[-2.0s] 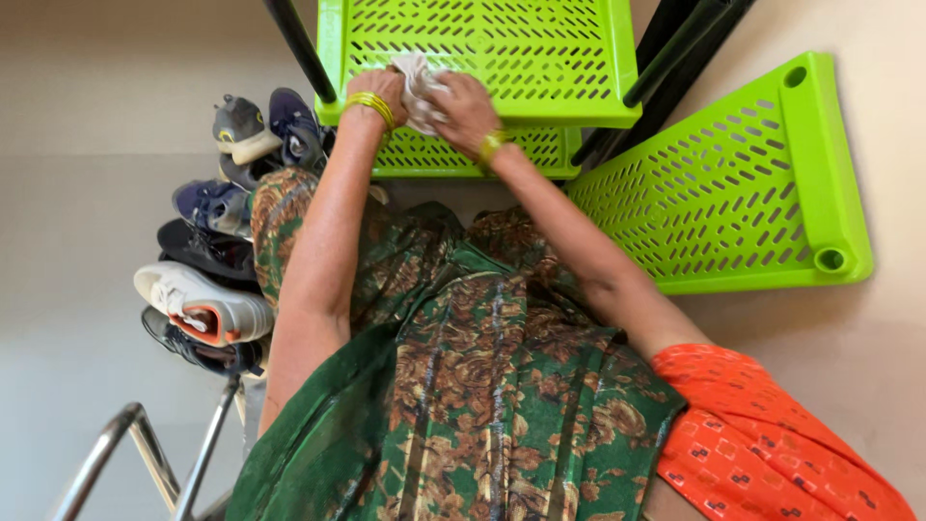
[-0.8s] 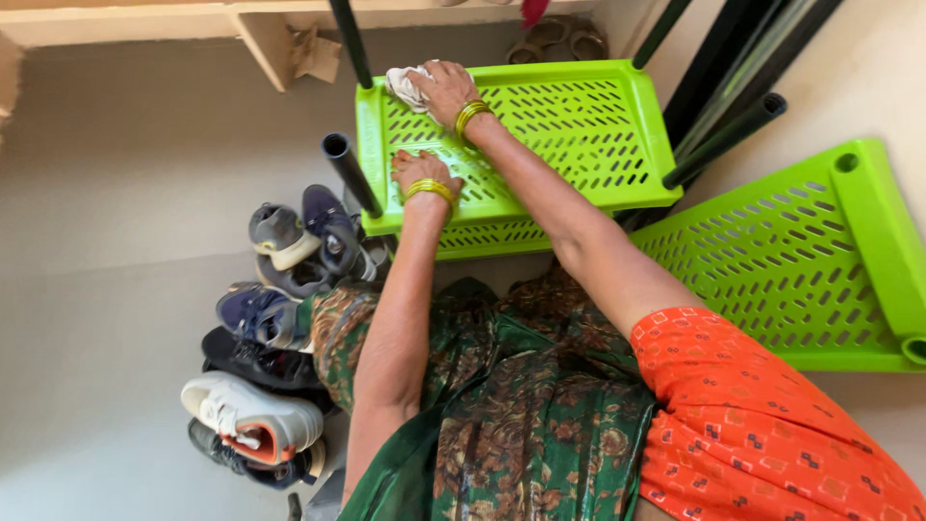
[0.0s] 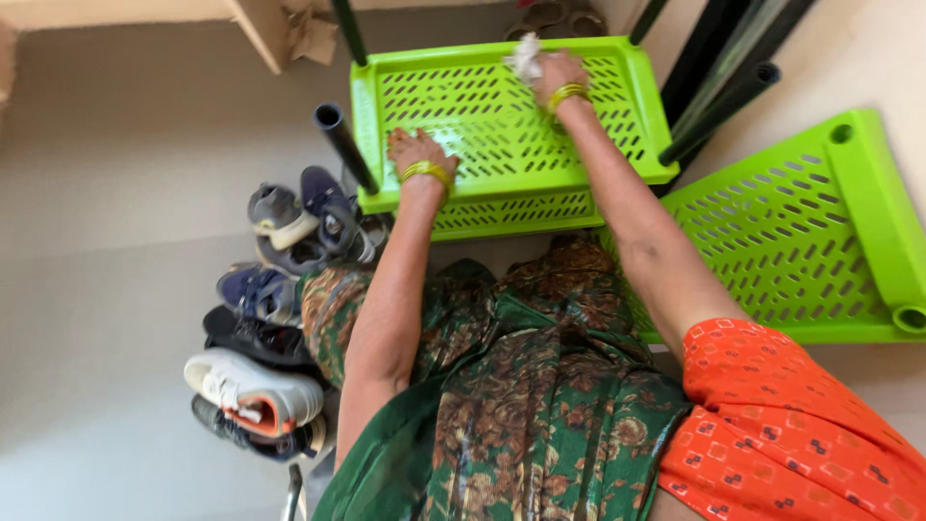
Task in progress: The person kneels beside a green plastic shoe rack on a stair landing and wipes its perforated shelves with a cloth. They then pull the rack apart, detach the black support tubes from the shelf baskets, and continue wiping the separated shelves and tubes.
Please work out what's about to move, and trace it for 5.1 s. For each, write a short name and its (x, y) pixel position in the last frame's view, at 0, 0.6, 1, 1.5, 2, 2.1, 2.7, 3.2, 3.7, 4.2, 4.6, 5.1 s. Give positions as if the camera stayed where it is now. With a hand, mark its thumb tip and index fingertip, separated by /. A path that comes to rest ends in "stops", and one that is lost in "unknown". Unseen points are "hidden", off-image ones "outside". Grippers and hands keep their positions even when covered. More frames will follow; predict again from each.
white cleaning cloth: (527, 59) (406, 128) (510, 160) (523, 81) (638, 66) (643, 76) (562, 149) (507, 164) (527, 161) (494, 166) (506, 127) (400, 46)
left hand: (458, 155)/(415, 125) (484, 179)/(469, 160) (458, 136)/(437, 116) (508, 159)/(475, 118) (505, 155)/(473, 115) (505, 153)/(473, 113) (501, 148)/(469, 111) (492, 149)/(469, 114) (460, 129)/(450, 115) (461, 137)/(441, 119) (488, 153)/(461, 118) (486, 153)/(464, 123)
right hand: (543, 88)/(543, 66) (421, 137)/(397, 131) (514, 179)/(501, 170) (538, 101)/(520, 78) (605, 69)/(610, 60) (610, 82)/(619, 69) (575, 165)/(564, 151) (511, 186)/(503, 171) (525, 163)/(522, 154) (497, 168)/(490, 166) (513, 132)/(500, 131) (409, 56)/(401, 44)

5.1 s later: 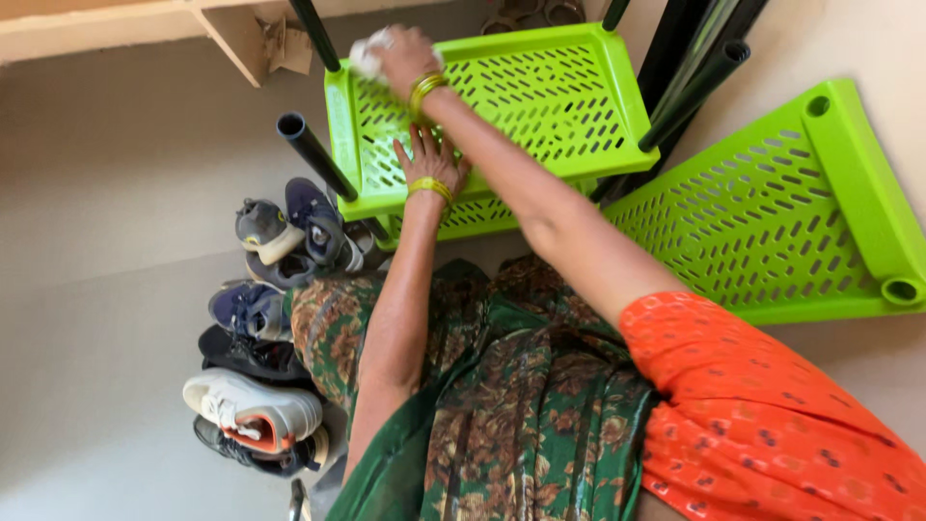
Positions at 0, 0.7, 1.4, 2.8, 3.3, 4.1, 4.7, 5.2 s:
white cleaning cloth: (370, 56) (523, 53) (590, 95) (447, 170) (605, 147) (441, 184) (366, 110) (376, 75)
left hand: (468, 161)/(444, 131) (471, 159)/(445, 124) (470, 154)/(444, 121) (412, 156)/(397, 143) (422, 159)/(407, 147) (365, 168)/(335, 165) (375, 175)/(349, 168) (373, 178)/(348, 170)
right hand: (381, 66)/(371, 55) (533, 55)/(521, 49) (602, 124)/(598, 100) (460, 172)/(456, 167) (614, 159)/(608, 147) (457, 197)/(445, 188) (372, 127)/(360, 119) (397, 92)/(377, 68)

